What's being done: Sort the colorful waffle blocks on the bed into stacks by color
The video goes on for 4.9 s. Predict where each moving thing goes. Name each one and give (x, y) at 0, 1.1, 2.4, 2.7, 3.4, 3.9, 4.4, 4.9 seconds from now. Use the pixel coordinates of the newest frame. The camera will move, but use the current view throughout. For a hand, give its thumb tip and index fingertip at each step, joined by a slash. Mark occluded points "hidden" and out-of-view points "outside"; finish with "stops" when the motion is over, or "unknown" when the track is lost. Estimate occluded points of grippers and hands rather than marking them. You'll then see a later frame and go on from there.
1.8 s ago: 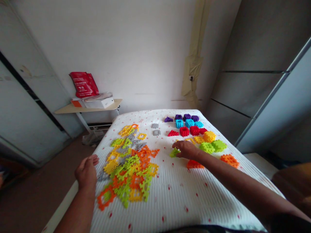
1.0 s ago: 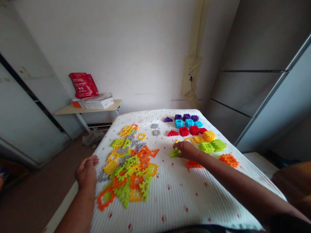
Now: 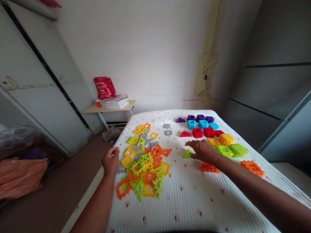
green triangular waffle block: (140, 141) (157, 138) (189, 153) stops
green triangular waffle block: hidden hidden hidden hidden hidden hidden (133, 138) (158, 146)
left hand: (118, 149)/(119, 148) (155, 144)/(154, 145) (123, 146)/(122, 148) (118, 153)/(117, 155) (119, 152)/(119, 152) (132, 142)/(131, 142) (132, 140)/(132, 140) (153, 148)/(154, 148)
right hand: (193, 154)/(186, 145) (177, 144)/(175, 141) (194, 153)/(189, 148) (191, 154)/(188, 149) (192, 155)/(187, 147) (188, 155)/(185, 149) (193, 143)/(192, 139) (188, 145)/(184, 143)

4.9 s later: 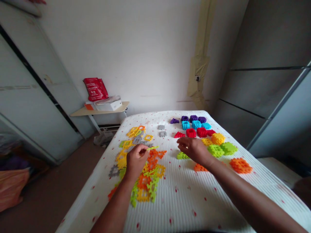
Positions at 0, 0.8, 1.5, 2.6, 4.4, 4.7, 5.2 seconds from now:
green triangular waffle block: (151, 149) (164, 162) (162, 155) (183, 153) stops
green square waffle frame: hidden hidden hidden (123, 144) (123, 136) (149, 143) (165, 159)
left hand: (146, 151)/(148, 151) (156, 155)/(157, 152) (156, 158)/(155, 159) (155, 157)/(154, 157) (121, 140)/(119, 139) (146, 145)/(143, 144) (163, 156)/(161, 156)
right hand: (181, 146)/(177, 144) (168, 160)/(167, 159) (170, 154)/(167, 148) (187, 154)/(182, 148) (201, 134)/(199, 132) (189, 145)/(186, 140) (168, 163)/(164, 151)

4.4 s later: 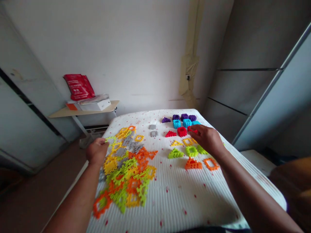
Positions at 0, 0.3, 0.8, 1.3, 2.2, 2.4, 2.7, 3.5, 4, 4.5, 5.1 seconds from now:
green square waffle frame: (110, 138) (138, 144) (155, 160) (188, 145) (191, 149) stops
green square waffle frame: hidden hidden hidden hidden hidden hidden hidden (130, 130) (147, 147) (155, 165) (192, 146)
left hand: (109, 143)/(107, 142) (135, 147)/(132, 146) (154, 157)/(151, 157) (149, 156)/(148, 155) (149, 156)/(148, 156) (145, 153)/(145, 152) (126, 136)/(129, 135) (133, 134)/(135, 133) (143, 155)/(145, 152) (148, 168)/(151, 163) (147, 163)/(150, 154)
right hand: (190, 133)/(189, 130) (179, 144)/(176, 140) (159, 164)/(154, 152) (192, 149)/(183, 141) (196, 155)/(188, 145) (196, 153)/(187, 144) (191, 146)/(185, 140) (188, 149)/(183, 145) (173, 156)/(168, 151) (162, 169)/(152, 157) (196, 151)/(188, 141)

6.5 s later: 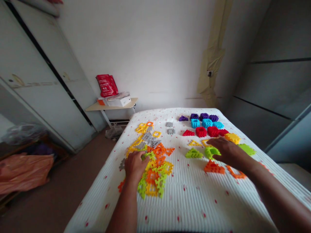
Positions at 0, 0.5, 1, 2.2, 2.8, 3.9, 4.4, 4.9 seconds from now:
green triangular waffle block: (148, 157) (150, 155) (163, 153) (193, 152) (192, 152) (196, 152) stops
left hand: (145, 158)/(145, 155) (146, 157)/(145, 154) (159, 157)/(157, 155) (159, 160)/(159, 160) (159, 160)/(159, 160) (138, 151)/(143, 149) (143, 152)/(143, 152) (143, 153)/(144, 154)
right hand: (215, 154)/(206, 145) (175, 182)/(177, 187) (179, 163)/(174, 161) (197, 153)/(193, 147) (196, 154)/(194, 148) (180, 158)/(180, 160) (177, 162)/(180, 166) (177, 162)/(179, 167)

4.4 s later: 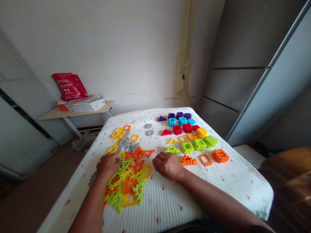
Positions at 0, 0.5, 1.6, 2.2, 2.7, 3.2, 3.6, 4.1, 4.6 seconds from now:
green square waffle frame: (121, 157) (121, 157) (113, 157) (116, 147) (113, 148) (109, 150) (110, 152) (113, 151) (150, 161)
left hand: (119, 161)/(120, 160) (119, 161)/(120, 162) (119, 156)/(118, 155) (117, 153)/(115, 143) (113, 152)/(116, 145) (112, 151)/(115, 147) (117, 152)/(116, 147) (110, 151)/(112, 143) (145, 158)/(144, 146)
right hand: (155, 163)/(158, 167) (154, 163)/(157, 168) (154, 164)/(158, 169) (154, 164)/(158, 169) (154, 164)/(158, 169) (154, 164)/(158, 170) (154, 165)/(158, 170) (155, 165)/(156, 169) (146, 172)/(144, 154)

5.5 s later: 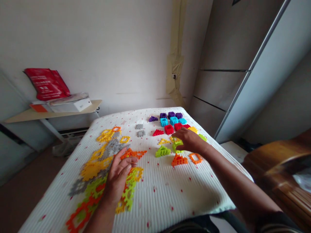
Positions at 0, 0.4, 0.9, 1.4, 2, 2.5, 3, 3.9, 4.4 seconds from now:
green square waffle frame: hidden hidden hidden hidden (102, 185) (101, 185) (122, 168) (177, 141) (178, 145)
left hand: (130, 164)/(125, 149) (130, 164)/(126, 150) (131, 164)/(126, 150) (105, 160)/(103, 151) (99, 178)/(105, 174) (97, 195)/(98, 182) (118, 170)/(114, 161) unknown
right hand: (177, 149)/(171, 138) (180, 151)/(174, 141) (179, 152)/(172, 143) (180, 149)/(171, 141) (151, 178)/(154, 182) (149, 182)/(153, 187) (138, 173)/(133, 164) (178, 146)/(171, 138) (181, 150)/(174, 140)

